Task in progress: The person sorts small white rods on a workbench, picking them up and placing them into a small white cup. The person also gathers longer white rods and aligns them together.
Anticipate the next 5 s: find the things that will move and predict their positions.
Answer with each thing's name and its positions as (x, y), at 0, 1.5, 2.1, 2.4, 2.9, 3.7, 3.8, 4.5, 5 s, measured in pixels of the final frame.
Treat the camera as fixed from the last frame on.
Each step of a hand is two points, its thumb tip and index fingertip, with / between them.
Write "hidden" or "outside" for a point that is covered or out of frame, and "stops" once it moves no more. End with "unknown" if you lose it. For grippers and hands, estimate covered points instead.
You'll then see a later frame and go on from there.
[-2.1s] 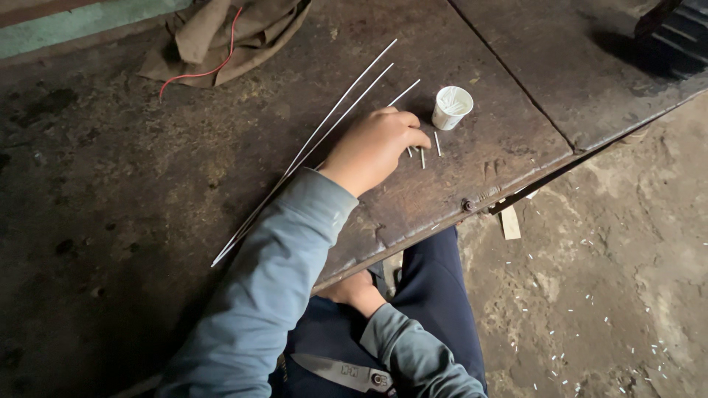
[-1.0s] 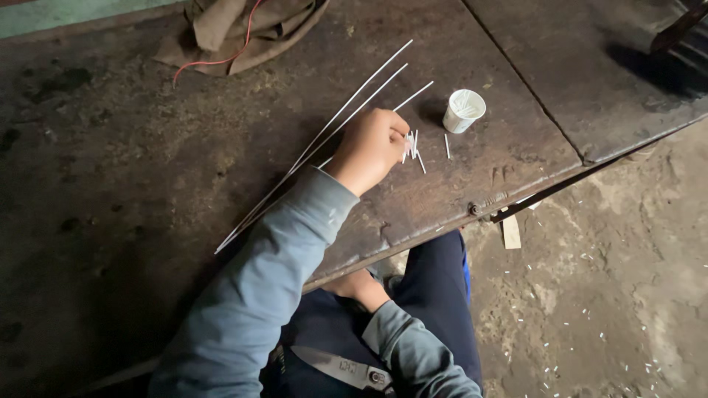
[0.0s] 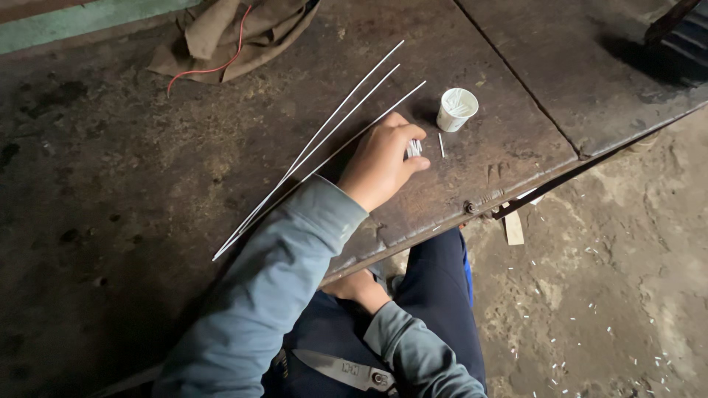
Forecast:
bunch of three long white rods: (316, 149) (316, 149) (316, 149) (316, 149) (316, 149) (316, 149) (316, 149) (316, 149) (346, 129)
single short white rod: (441, 145) (461, 168) (460, 194) (458, 209) (405, 250) (319, 315) (327, 303) (251, 224) (240, 173)
left hand: (429, 166)/(425, 133) (459, 178)/(466, 161) (463, 219)/(472, 192) (454, 223)/(470, 209) (389, 233)/(404, 224) (297, 319)/(290, 313) (262, 284)/(251, 276) (220, 204)/(214, 205) (215, 172)/(210, 173)
right hand: (319, 285)/(313, 268) (330, 271)/(322, 255) (332, 283)/(325, 271) (332, 282)/(322, 270) (333, 283)/(321, 261) (327, 322)/(324, 322) (336, 318)/(334, 315) (282, 236)/(274, 222) (250, 163)/(242, 150)

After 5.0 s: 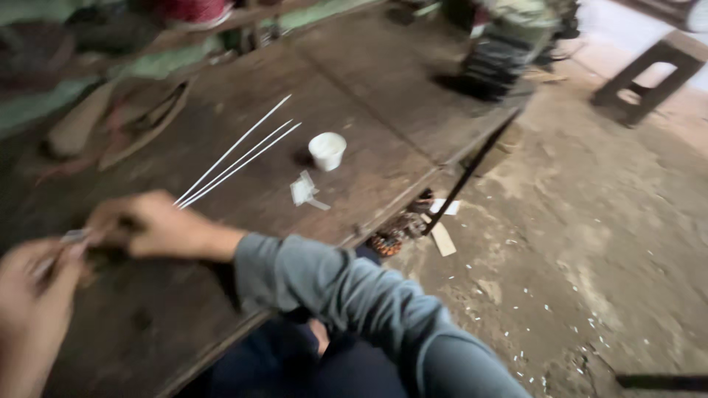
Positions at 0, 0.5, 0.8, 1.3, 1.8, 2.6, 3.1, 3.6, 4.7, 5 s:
bunch of three long white rods: (205, 186) (165, 191) (160, 191) (160, 195) (160, 198) (159, 201) (161, 203) (162, 203) (163, 211) (158, 212)
single short white rod: (78, 252) (64, 211) (62, 209) (57, 210) (57, 217) (57, 218) (54, 217) (53, 221) (42, 217) (35, 224)
left hand: (73, 263)/(67, 265) (15, 237)/(7, 223) (51, 234)/(49, 223) (53, 231)/(43, 223) (46, 231)/(33, 227) outside outside (9, 230)/outside (24, 232)/(3, 216) (23, 235)/(6, 221)
right hand: (103, 240)/(91, 229) (77, 220)/(77, 218) (71, 218)/(72, 217) (68, 221)/(69, 219) (69, 227)/(74, 223) (71, 226)/(78, 225) (68, 225)/(71, 227) (78, 225)/(74, 230) (57, 227)/(46, 227) (54, 231)/(52, 229)

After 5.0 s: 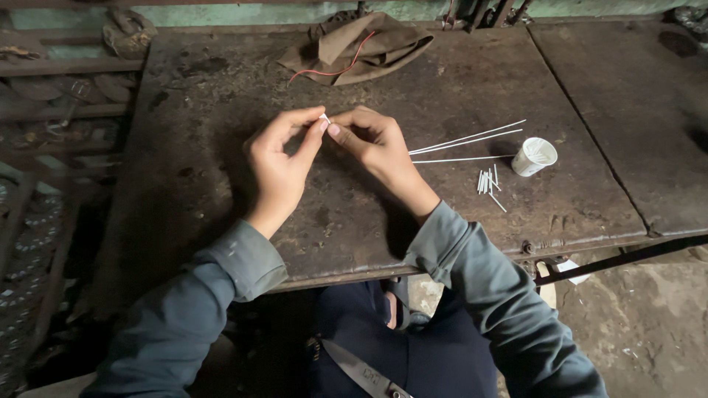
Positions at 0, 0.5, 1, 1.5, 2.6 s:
bunch of three long white rods: (416, 155) (416, 156) (420, 156) (393, 147) (287, 231)
single short white rod: (326, 119) (325, 118) (324, 114) (294, 105) hidden
large metal scissors: (367, 376) (367, 376) (367, 376) (367, 376) (384, 380)
left hand: (320, 124)/(317, 109) (322, 123)/(320, 109) (324, 125)/(321, 116) (304, 112)/(303, 111) (172, 284)/(171, 281)
right hand: (332, 130)/(327, 128) (331, 130)/(330, 131) (336, 130)/(342, 135) (375, 260)/(374, 245) outside

